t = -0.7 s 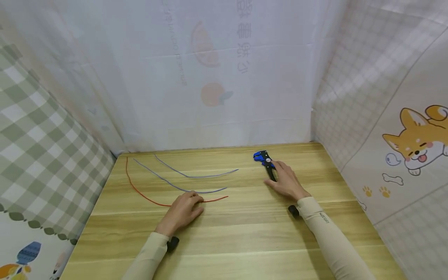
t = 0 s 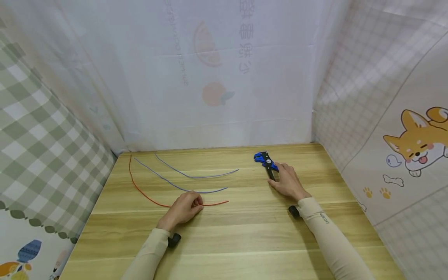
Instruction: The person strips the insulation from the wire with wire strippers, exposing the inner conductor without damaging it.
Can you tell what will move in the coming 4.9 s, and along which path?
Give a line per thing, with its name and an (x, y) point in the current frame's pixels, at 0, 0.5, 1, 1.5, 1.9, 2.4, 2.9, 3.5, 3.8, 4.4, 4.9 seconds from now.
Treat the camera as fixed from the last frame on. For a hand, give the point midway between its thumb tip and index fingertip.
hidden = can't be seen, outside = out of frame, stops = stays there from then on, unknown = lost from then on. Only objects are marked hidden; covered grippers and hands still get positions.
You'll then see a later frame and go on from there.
blue and black wire stripper: (269, 163) (270, 166) (272, 169) (277, 167) (277, 166) (274, 169) (266, 174) (259, 178) (258, 181) (254, 184) (251, 186)
left hand: (207, 208) (207, 208) (206, 206) (204, 197) (205, 193) (203, 189) (201, 189) (201, 193) stops
right hand: (277, 171) (279, 174) (281, 178) (282, 176) (277, 177) (268, 184) (259, 188) (257, 194) (256, 198) (252, 201) (249, 203)

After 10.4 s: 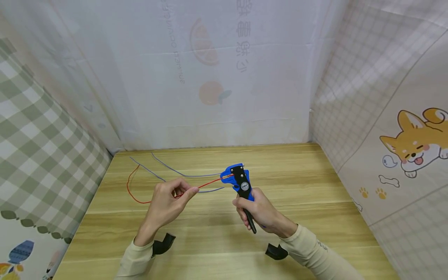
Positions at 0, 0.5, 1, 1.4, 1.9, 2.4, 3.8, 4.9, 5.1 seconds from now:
blue and black wire stripper: (244, 187) (245, 187) (252, 183) (258, 179) (265, 177) (269, 174) (273, 174) stops
red wire: (150, 202) (149, 203) (146, 203) (151, 207) (157, 212) stops
left hand: (198, 195) (198, 195) (194, 195) (199, 197) (205, 202) (208, 205) (214, 206) stops
right hand: (240, 208) (240, 208) (245, 202) (250, 195) (255, 191) (259, 187) (266, 184) stops

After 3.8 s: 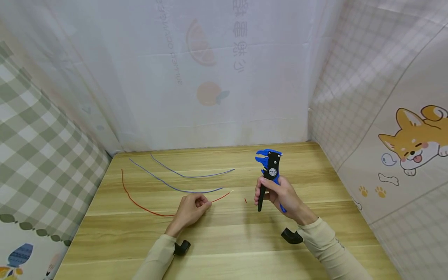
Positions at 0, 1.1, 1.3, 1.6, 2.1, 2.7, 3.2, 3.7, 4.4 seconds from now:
left hand: (213, 207) (214, 206) (214, 208) (213, 206) (206, 197) (199, 192) (198, 194) (198, 196) (197, 191)

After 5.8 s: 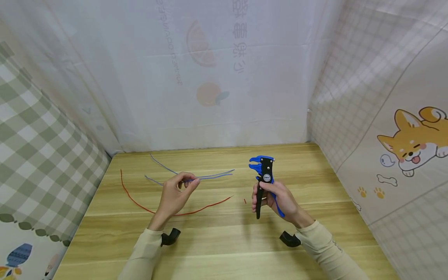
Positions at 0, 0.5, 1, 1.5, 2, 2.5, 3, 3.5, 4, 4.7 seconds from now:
blue and black wire stripper: (267, 179) (262, 183) (259, 186) (255, 187) stops
blue wire: (181, 181) (183, 180) (186, 178) (189, 178) stops
right hand: (262, 189) (259, 197) (255, 199) (251, 201) (250, 201) stops

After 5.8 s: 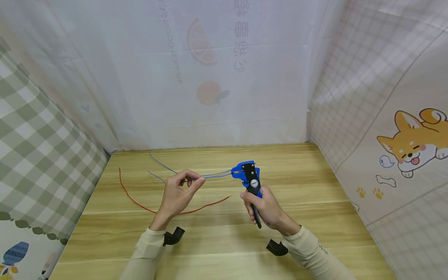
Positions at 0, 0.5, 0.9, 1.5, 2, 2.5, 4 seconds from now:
blue and black wire stripper: (254, 184) (254, 185) (253, 185) (253, 186) (259, 183) (260, 182) (267, 180)
blue wire: (188, 180) (188, 181) (188, 181) (187, 182) (182, 180) (181, 181) (180, 188)
right hand: (249, 204) (249, 204) (249, 204) (248, 204) (252, 200) (252, 197) (258, 192)

